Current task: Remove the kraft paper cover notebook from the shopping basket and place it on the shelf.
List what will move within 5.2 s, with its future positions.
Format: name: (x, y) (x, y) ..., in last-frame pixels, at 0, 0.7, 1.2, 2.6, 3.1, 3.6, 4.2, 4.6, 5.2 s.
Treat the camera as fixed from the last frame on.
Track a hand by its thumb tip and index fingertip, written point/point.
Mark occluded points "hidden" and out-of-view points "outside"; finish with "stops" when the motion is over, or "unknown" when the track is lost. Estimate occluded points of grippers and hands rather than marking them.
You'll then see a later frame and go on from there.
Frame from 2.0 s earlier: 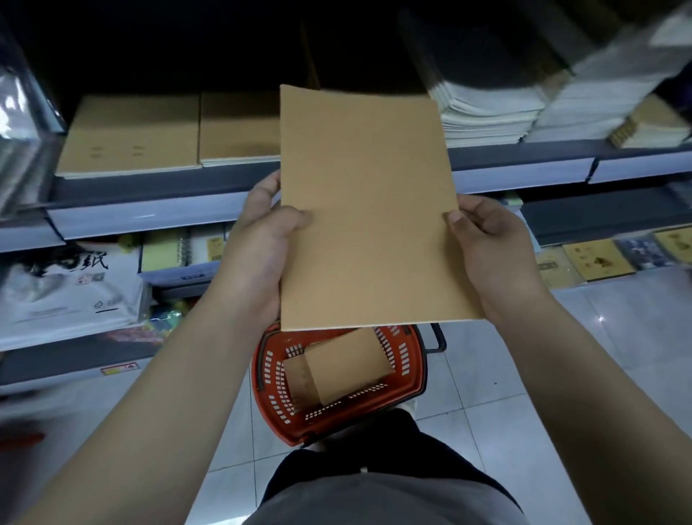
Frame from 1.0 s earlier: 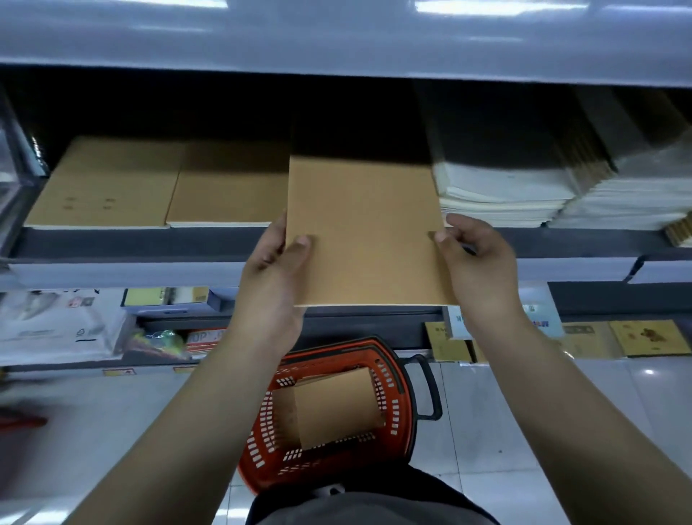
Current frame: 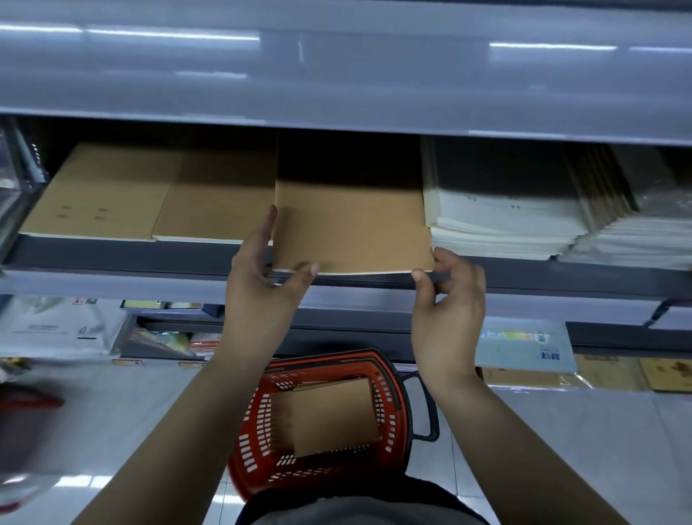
left hand: (313, 261)/(271, 204) (297, 224)/(281, 181) (286, 227)/(280, 193) (186, 379)/(213, 350) (249, 379)/(267, 363) (286, 388)/(300, 379) (293, 393)/(301, 392) (300, 419)/(312, 428) (316, 432)/(319, 432)
right hand: (421, 269)/(431, 251) (416, 232)/(425, 240) (425, 230)/(428, 238) (274, 405)/(296, 361) (286, 393)/(294, 366) (317, 384)/(317, 370) (311, 388)/(313, 375) (306, 394)/(310, 384) (312, 405)/(323, 384)

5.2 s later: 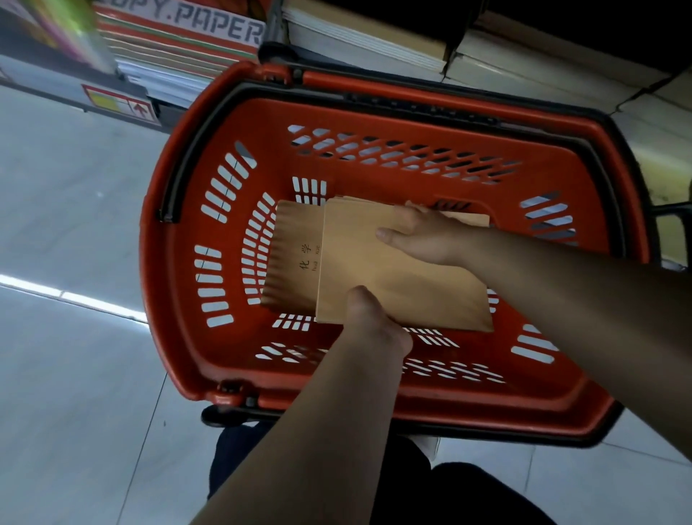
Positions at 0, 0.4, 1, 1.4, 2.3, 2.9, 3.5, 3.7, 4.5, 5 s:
kraft paper cover notebook: (402, 268) (406, 260) (398, 241) (380, 239) hidden hidden hidden hidden hidden hidden
left hand: (380, 283)/(393, 282) (412, 278)/(422, 271) (394, 246)/(404, 239) (335, 184)/(360, 212) unknown
right hand: (374, 229)/(395, 201) (384, 264)/(395, 200) (415, 196)/(416, 205) (435, 183)/(426, 203) unknown

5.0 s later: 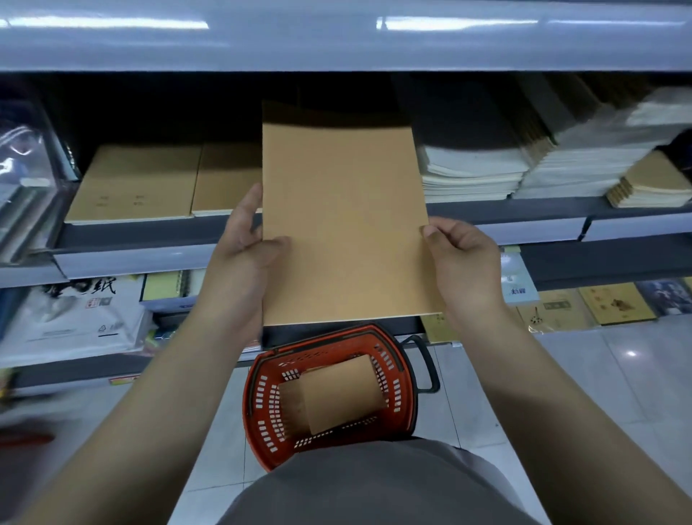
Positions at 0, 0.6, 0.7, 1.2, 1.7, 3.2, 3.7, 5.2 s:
kraft paper cover notebook: (346, 211) (359, 165) (362, 168) (364, 158) (362, 149) (358, 138) (358, 138) hidden
left hand: (283, 243)/(268, 183) (307, 192)/(308, 152) (308, 200)/(315, 162) (336, 212)/(303, 167) (322, 191)/(299, 155) (311, 169)/(315, 171) (247, 247)/(270, 233) unknown
right hand: (430, 227)/(422, 215) (384, 244)/(405, 181) (385, 253)/(405, 187) (395, 219)/(421, 189) (404, 187)/(425, 180) (407, 168)/(395, 160) (368, 253)/(363, 223) (315, 323)/(306, 313)

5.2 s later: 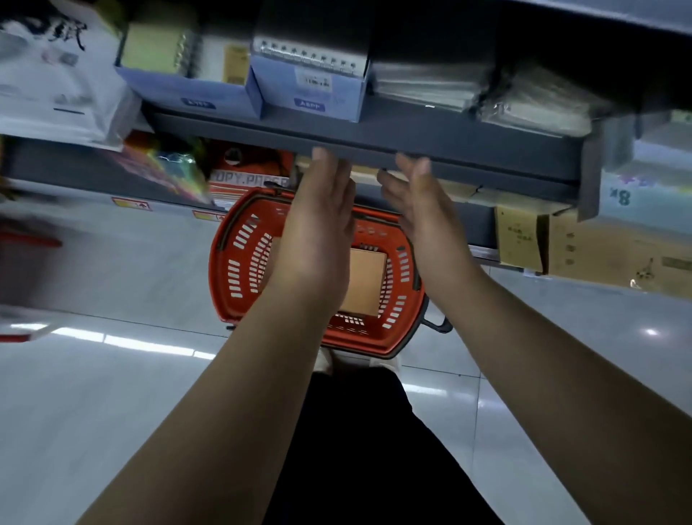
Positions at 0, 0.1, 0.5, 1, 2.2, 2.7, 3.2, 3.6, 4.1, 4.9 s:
kraft paper cover notebook: (355, 279) (355, 279) (355, 279) (355, 279) (339, 268) (332, 266) (328, 261) (326, 250) (330, 236) (340, 208)
right hand: (420, 162)/(390, 153) (404, 171)/(375, 166) (357, 202)/(348, 194) (337, 236)/(336, 232) (338, 261)/(352, 244) (343, 247)/(346, 246) (345, 241)/(346, 247) (360, 244)/(359, 239) (396, 244)/(380, 234) (502, 235)/(478, 220)

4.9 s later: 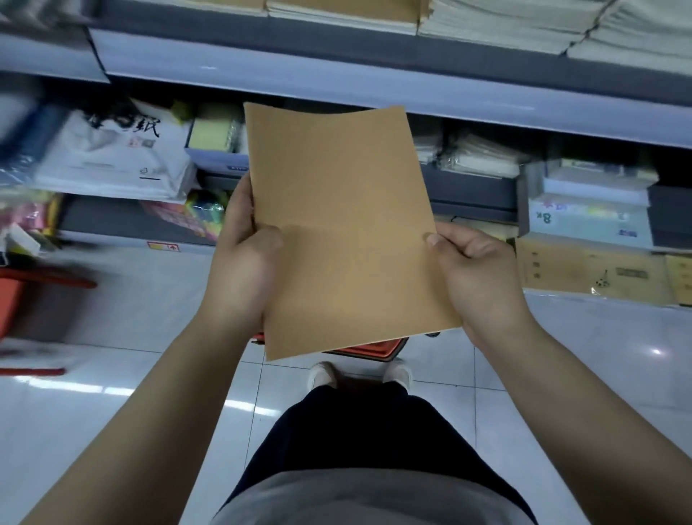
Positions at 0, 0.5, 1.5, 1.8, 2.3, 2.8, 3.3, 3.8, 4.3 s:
kraft paper cover notebook: (346, 229) (377, 174) outside outside outside outside outside outside outside
left hand: (271, 246)/(277, 170) (260, 191)/(260, 64) outside outside outside outside outside (522, 35)/outside (525, 15)/outside
right hand: (433, 234)/(416, 225) (502, 193)/(483, 173) outside outside outside outside (629, 10)/outside outside (594, 25)/outside

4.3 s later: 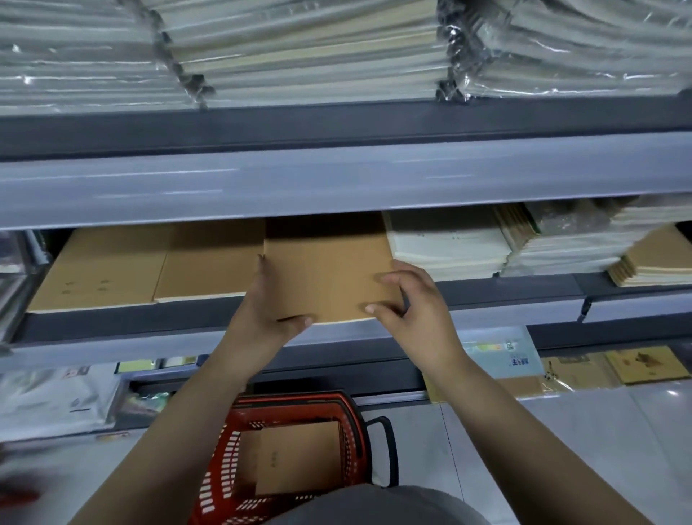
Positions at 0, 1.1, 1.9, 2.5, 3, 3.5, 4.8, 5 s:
kraft paper cover notebook: (330, 260) (328, 240) (326, 240) (325, 237) (318, 238) (315, 237) (323, 236) (323, 236)
left hand: (315, 313)/(283, 253) (275, 267)/(260, 236) (285, 276)/(255, 234) (276, 276)/(273, 274) (265, 277)/(273, 269) (263, 290)/(287, 269) (282, 293)/(288, 290) (266, 257)/(294, 250)
right hand: (368, 303)/(379, 277) (388, 264)/(413, 240) (402, 287)/(386, 237) (392, 272)/(387, 237) (368, 282)/(355, 214) (367, 282)/(361, 224) (364, 294)/(359, 293) (366, 275)/(361, 272)

